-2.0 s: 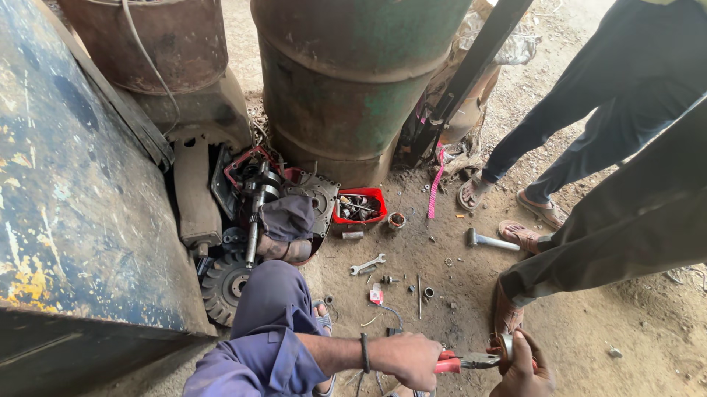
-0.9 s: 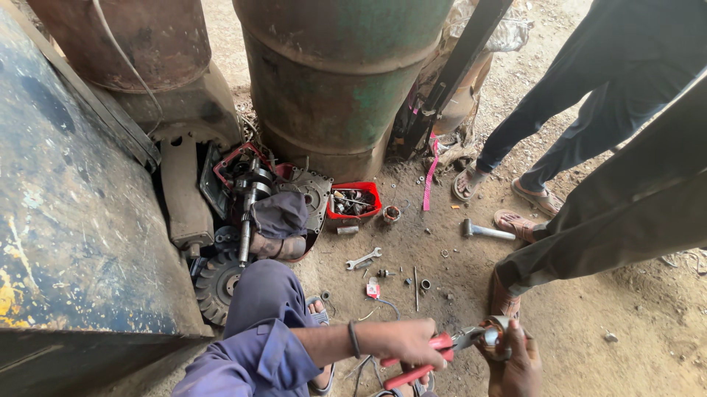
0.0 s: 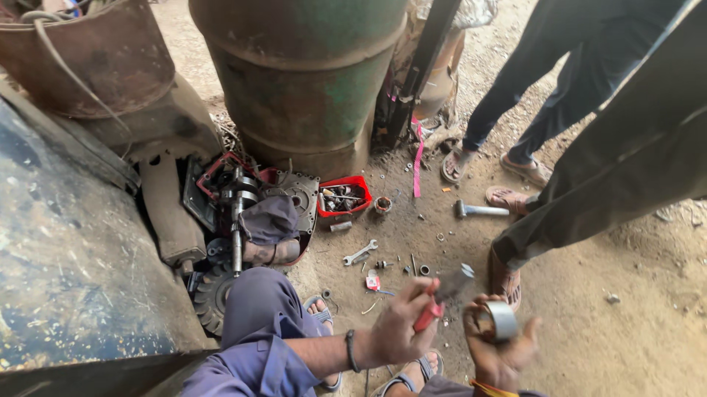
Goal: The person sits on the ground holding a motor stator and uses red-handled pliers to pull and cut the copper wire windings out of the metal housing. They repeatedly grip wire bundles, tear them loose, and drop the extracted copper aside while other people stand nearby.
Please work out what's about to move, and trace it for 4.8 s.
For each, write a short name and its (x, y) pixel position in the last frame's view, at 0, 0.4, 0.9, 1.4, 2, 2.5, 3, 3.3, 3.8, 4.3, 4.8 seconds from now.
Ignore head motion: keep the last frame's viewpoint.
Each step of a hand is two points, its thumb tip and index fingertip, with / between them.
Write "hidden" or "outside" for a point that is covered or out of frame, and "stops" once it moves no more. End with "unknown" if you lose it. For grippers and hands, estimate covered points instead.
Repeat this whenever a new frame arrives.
red-handled pliers: (437, 300) (434, 323) (444, 332) (441, 325) (373, 304) (429, 306) (415, 297) (405, 276) (433, 308) (438, 340) (442, 354)
metal motor stator with copper windings: (495, 321) (479, 320) (470, 311) (480, 311) (482, 313) (488, 330) (465, 340) (452, 314) (480, 319) (498, 318) (504, 317)
left hand: (436, 316)/(443, 305) (445, 337)/(449, 326) (450, 352)/(443, 338) (433, 341)/(430, 333) (410, 319)/(414, 319) (429, 341)/(428, 344) (443, 346)/(432, 329) (435, 311)/(425, 312) (437, 333)/(435, 316) (426, 369)/(421, 320) (434, 377)/(425, 350)
right hand: (551, 314)/(502, 287) (530, 304)/(493, 291) (516, 300)/(485, 290) (520, 300)/(489, 287) (518, 299)/(491, 288) (525, 312)/(502, 306) (501, 317)/(473, 309) (486, 318)/(449, 297) (515, 317)/(479, 307) (511, 323)/(502, 311) (510, 319)/(507, 306)

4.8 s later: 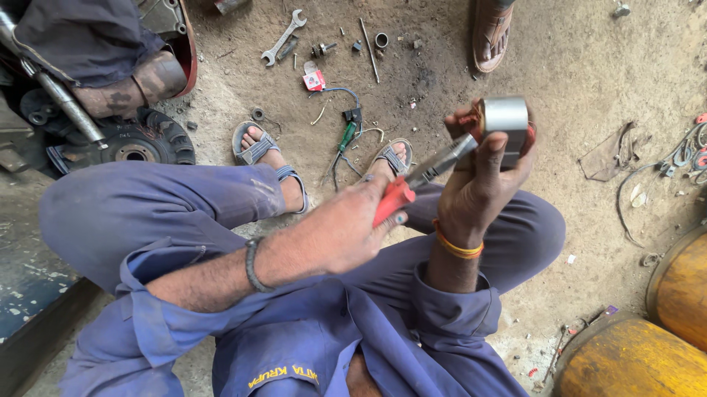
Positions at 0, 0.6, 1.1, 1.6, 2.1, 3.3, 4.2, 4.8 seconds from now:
red-handled pliers: (408, 186) (406, 203) (412, 204) (419, 220) (411, 207) (415, 221) (421, 235) (424, 247)
metal motor stator with copper windings: (500, 129) (478, 148) (462, 150) (477, 157) (472, 162) (518, 162) (509, 182) (501, 189)
left hand: (400, 220)/(385, 183) (398, 242)/(394, 237) (414, 237)/(407, 238) (405, 242)/(407, 263) (404, 242)/(404, 226) (408, 255)/(415, 258) (404, 253)/(427, 261) (417, 263)/(430, 277)
right hand: (513, 137)/(506, 103) (547, 135)/(459, 113) (509, 123)/(443, 116) (522, 133)/(451, 118) (512, 136)/(462, 122) (541, 167)/(543, 135) (530, 192)/(518, 167) (527, 198)/(506, 180)

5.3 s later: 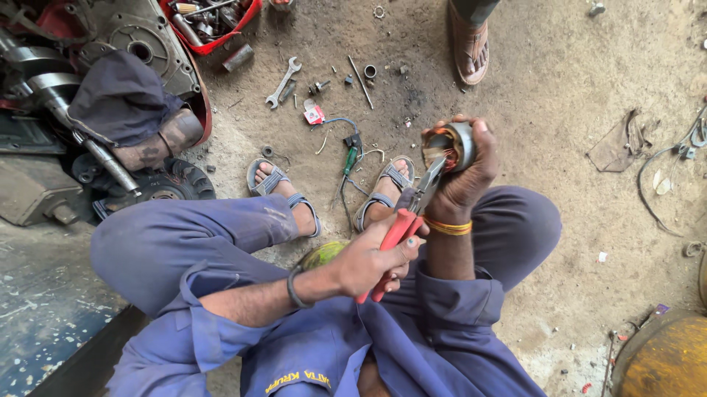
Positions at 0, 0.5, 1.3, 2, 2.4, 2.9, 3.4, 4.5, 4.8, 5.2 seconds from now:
red-handled pliers: (410, 216) (403, 207) (410, 194) (404, 183) (395, 180) (399, 171) (404, 182) (385, 182) (386, 195) (382, 167)
metal motor stator with copper windings: (451, 148) (464, 155) (469, 152) (450, 143) (432, 140) (447, 139) (457, 146) (454, 183) (451, 184) (458, 172)
left hand: (420, 242)/(427, 236) (395, 232)/(390, 187) (373, 247)/(407, 223) (374, 223)/(392, 203) (375, 212)/(383, 206) (404, 203)/(389, 209) (406, 200)/(389, 187) (366, 195)/(362, 182) (386, 223)/(385, 211) (377, 198)/(381, 178)
right hand: (486, 125)/(477, 113) (495, 130)/(482, 115) (476, 144)/(477, 128) (468, 133)/(465, 118) (442, 133)/(436, 113) (459, 136)/(454, 114) (490, 132)/(484, 119) (476, 155)/(453, 152) (477, 150)/(458, 153) (497, 141)/(468, 142)

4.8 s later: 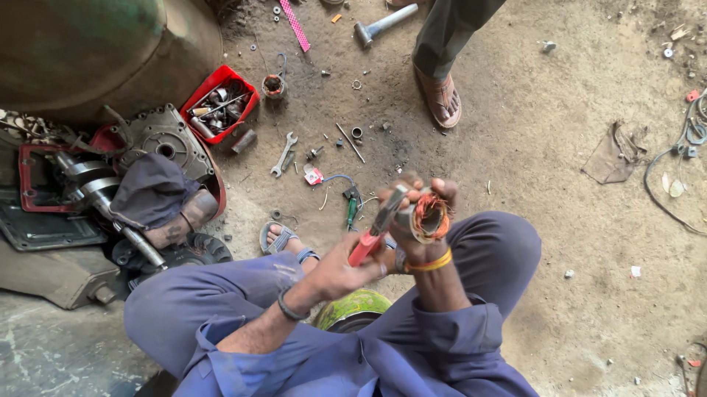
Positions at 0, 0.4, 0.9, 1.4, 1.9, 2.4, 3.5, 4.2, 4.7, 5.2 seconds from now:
red-handled pliers: (373, 235) (365, 210) (137, 159) (323, 197) (305, 224) (310, 215) (374, 240) (369, 238) (338, 281) (260, 212)
metal motor stator with copper windings: (424, 216) (429, 205) (443, 191) (454, 195) (454, 200) (438, 197) (429, 205) (425, 202) (528, 175) (522, 183)
left hand: (377, 260)/(375, 250) (364, 239)/(367, 220) (201, 169)/(200, 172) (310, 225)/(303, 210) (296, 239)/(292, 233) (290, 230)/(286, 224) (347, 289)/(365, 289) (360, 272)/(369, 261) (329, 317)/(336, 311) (272, 240)/(263, 243)
right hand: (440, 184)/(423, 189) (456, 173)/(431, 178) (471, 156)/(450, 162) (486, 162)/(457, 168) (483, 167)/(458, 171) (463, 163)/(446, 169) (450, 185)/(432, 186) (437, 176)/(425, 180) (580, 164)/(555, 158) (581, 176)/(547, 164)

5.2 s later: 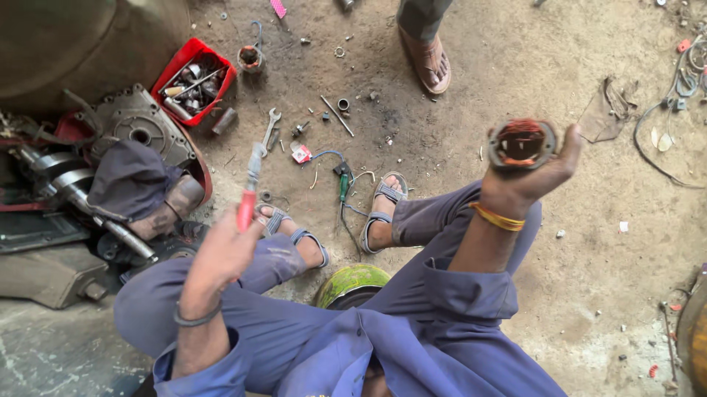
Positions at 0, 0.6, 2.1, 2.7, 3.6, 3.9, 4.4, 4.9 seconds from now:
red-handled pliers: (249, 194) (353, 223) (337, 202) (358, 211) (301, 237) (322, 241) (382, 185) (363, 183)
metal motor stator with copper windings: (521, 146) (407, 169) (349, 146) (375, 152) (496, 139) (486, 145) (455, 91) (410, 107)
left hand: (264, 223)/(255, 226) (346, 252)/(361, 236) (337, 229)/(326, 193) (366, 235)/(352, 220) (314, 247)/(298, 238) (343, 255)/(337, 247) (383, 221)/(368, 168) (367, 213)/(347, 164)
right hand: (583, 134)/(547, 123) (438, 131)/(405, 145) (380, 125)/(333, 146) (383, 117)/(374, 117) (544, 127)/(482, 113) (533, 128)/(478, 121) (462, 66)/(443, 62) (398, 93)/(404, 94)

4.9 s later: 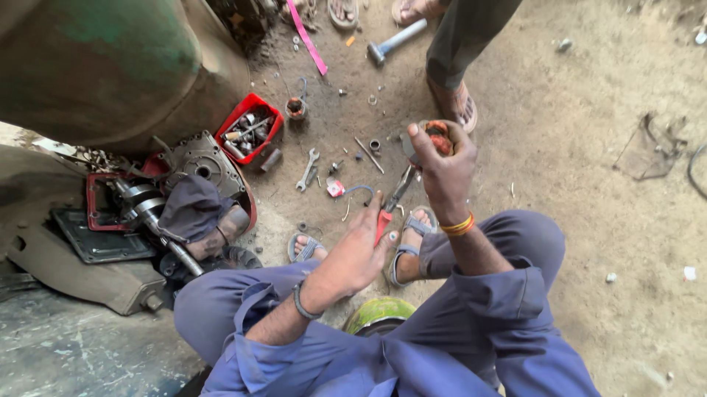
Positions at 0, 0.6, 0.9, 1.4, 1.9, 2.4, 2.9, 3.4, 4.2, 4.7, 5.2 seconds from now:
red-handled pliers: (388, 211) (398, 197) (411, 192) (410, 187) (422, 183) (415, 188) (395, 195) (363, 194) (308, 176) (379, 203) (362, 214)
metal motor stator with copper windings: (429, 142) (427, 133) (432, 125) (419, 140) (433, 128) (430, 134) (415, 144) (480, 113) (449, 152) (441, 156) (445, 158)
left hand: (391, 238)/(374, 194) (406, 217)/(392, 205) (414, 215)/(399, 202) (410, 210)/(401, 198) (426, 209)/(407, 195) (426, 205)/(415, 188) (409, 206)/(403, 211) (377, 203)/(380, 212) (334, 207)/(304, 166) (376, 228)/(366, 197) (368, 239)/(354, 223)
right hand: (417, 130)/(424, 132) (413, 130)/(434, 109) (420, 113)/(435, 93) (422, 112)/(413, 118) (418, 108)/(438, 85) (440, 113)/(433, 103) (433, 122)/(421, 122) (518, 112)/(460, 103) (504, 117)/(450, 120) (485, 117)/(438, 126) (495, 114)/(449, 127)

